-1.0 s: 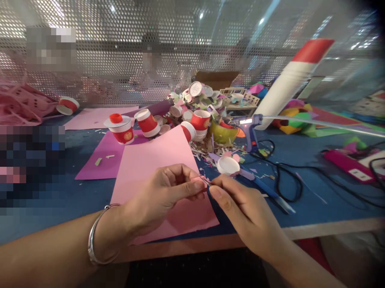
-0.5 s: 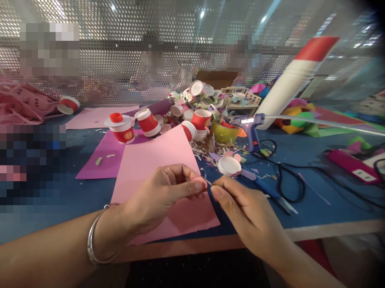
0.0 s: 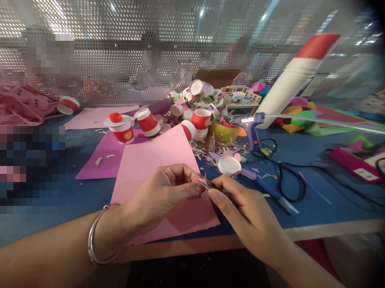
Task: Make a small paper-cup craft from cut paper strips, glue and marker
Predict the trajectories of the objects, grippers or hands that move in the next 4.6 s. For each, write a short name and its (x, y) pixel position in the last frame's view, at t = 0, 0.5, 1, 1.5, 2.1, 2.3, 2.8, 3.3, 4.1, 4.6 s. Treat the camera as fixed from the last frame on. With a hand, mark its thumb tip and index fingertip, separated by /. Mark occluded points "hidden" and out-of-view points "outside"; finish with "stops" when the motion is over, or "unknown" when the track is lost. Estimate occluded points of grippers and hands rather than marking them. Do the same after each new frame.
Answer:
small pink paper piece: (202, 182) (201, 182) (201, 180) (201, 182) (202, 181) (202, 181) (200, 182) (202, 186) (203, 176) (193, 165)
small thread snips: (209, 185) (208, 187) (209, 187) (209, 187) (209, 187) (210, 187) (214, 183) (224, 193) (216, 195) (210, 182)
left hand: (209, 187)/(202, 186) (208, 189)/(202, 187) (210, 184)/(201, 187) (212, 185)/(203, 189) (210, 181)/(202, 186) (210, 182)/(202, 187) (211, 182)/(201, 189) (212, 187)/(200, 189) (206, 175)/(201, 186) (194, 163)/(193, 171)
right hand: (209, 191)/(212, 203) (210, 190)/(212, 204) (209, 191)/(209, 204) (210, 190)/(209, 204) (210, 191)/(210, 203) (210, 191)/(210, 203) (215, 191)/(215, 200) (211, 195)/(211, 197) (205, 196)/(202, 187) (217, 180)/(205, 184)

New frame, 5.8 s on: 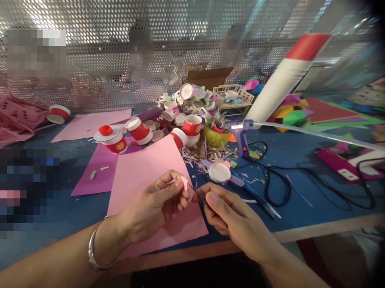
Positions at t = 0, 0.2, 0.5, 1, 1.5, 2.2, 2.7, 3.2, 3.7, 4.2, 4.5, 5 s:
small pink paper piece: (185, 183) (185, 184) (185, 183) (187, 183) (187, 183) (187, 192) (191, 196) stops
left hand: (185, 181)/(185, 190) (187, 181)/(186, 190) (185, 181)/(184, 190) (184, 180)/(184, 190) (183, 179)/(183, 189) (179, 181)/(181, 189) (186, 193)/(189, 201) (184, 193)/(187, 201) (185, 196)/(187, 204) (184, 195)/(185, 203) stops
right hand: (206, 191)/(201, 204) (206, 191)/(200, 204) (206, 190)/(200, 202) (206, 190)/(200, 203) (206, 191)/(199, 204) (205, 191)/(199, 205) (204, 194)/(203, 213) (205, 191)/(201, 213) (202, 193)/(205, 216) stops

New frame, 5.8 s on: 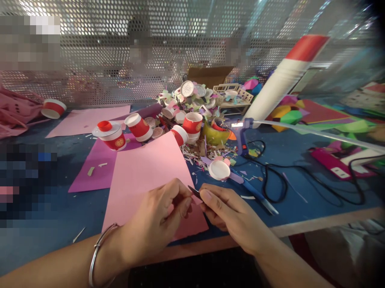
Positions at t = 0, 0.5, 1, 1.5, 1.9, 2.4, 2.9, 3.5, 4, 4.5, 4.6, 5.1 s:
small pink paper piece: (195, 198) (192, 193) (193, 197) (194, 196) (202, 216) (198, 200) (191, 196) (188, 196) (196, 195) (197, 196) (197, 196) (192, 193)
small thread snips: (197, 194) (205, 191) (208, 193) (210, 195) (207, 197) (216, 189) (209, 188) (199, 195) (216, 189) (217, 189) (218, 191) (209, 189)
left hand: (188, 197)/(187, 204) (191, 193)/(186, 203) (195, 200)/(190, 202) (195, 195)/(189, 200) (198, 211)/(203, 218) (199, 201)/(194, 203) (194, 193)/(189, 199) (192, 192)/(187, 196) (177, 189)/(187, 194) (175, 178)/(177, 176) (187, 179)/(185, 175) (198, 194)/(189, 199)
right hand: (201, 190)/(208, 212) (195, 195)/(195, 198) (196, 196)/(198, 204) (197, 198)/(197, 203) (201, 205)/(199, 212) (201, 195)/(201, 202) (204, 193)/(199, 202) (200, 197)/(195, 206) (200, 194)/(201, 201) (202, 194)/(203, 200) (202, 194)/(202, 200) (198, 195)/(197, 201)

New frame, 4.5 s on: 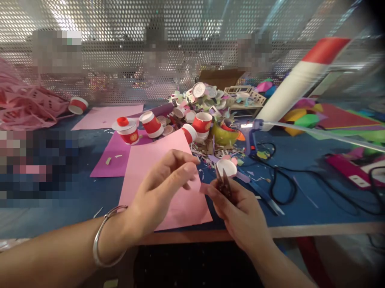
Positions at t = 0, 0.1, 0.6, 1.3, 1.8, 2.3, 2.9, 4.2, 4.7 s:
small pink paper piece: (204, 189) (204, 188) (199, 185) (194, 183) (194, 183) (195, 183) (196, 179) stops
small thread snips: (223, 184) (224, 186) (216, 183) (203, 190) (201, 187) (202, 188) (205, 185) (202, 186) (202, 189)
left hand: (185, 169)/(186, 168) (195, 171)/(193, 169) (205, 185)/(197, 189) (199, 182)/(189, 184) (198, 183)/(189, 184) (198, 185)/(188, 185) (201, 179)/(194, 182) (201, 182)/(186, 172) (198, 188)/(187, 174)
right hand: (209, 187)/(209, 193) (209, 187)/(209, 193) (205, 187)/(204, 194) (204, 187)/(196, 199) (204, 188)/(202, 206) (204, 187)/(206, 206) (207, 186)/(208, 204) (206, 187)/(204, 202) (205, 190)/(206, 207)

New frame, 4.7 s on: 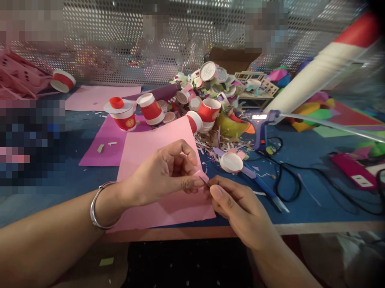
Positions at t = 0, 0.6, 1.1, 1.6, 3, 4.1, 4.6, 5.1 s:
small thread snips: (208, 184) (207, 183) (207, 183) (207, 182) (205, 183) (200, 180) stops
left hand: (206, 185)/(193, 169) (207, 181)/(188, 169) (207, 179)/(185, 167) (205, 177)/(178, 168) (204, 181)/(178, 170) (203, 186)/(175, 171) (207, 193)/(177, 173) (206, 194)/(178, 174)
right hand: (212, 186)/(210, 203) (212, 186)/(213, 204) (211, 184)/(215, 205) (211, 183)/(215, 204) (207, 184)/(213, 203) (203, 183)/(213, 203) stops

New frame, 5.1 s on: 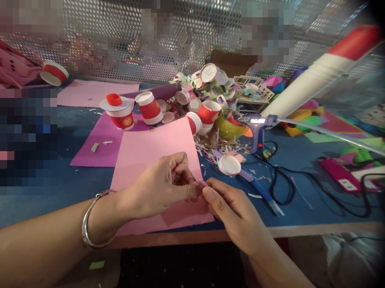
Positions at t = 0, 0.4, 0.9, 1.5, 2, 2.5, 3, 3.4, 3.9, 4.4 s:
left hand: (208, 199)/(179, 177) (205, 198)/(179, 178) (203, 196)/(178, 176) (200, 194)/(178, 175) (199, 193)/(178, 175) (202, 195)/(178, 175) (206, 195)/(179, 174) (209, 185)/(190, 170) (205, 186)/(178, 171) (203, 182)/(176, 168)

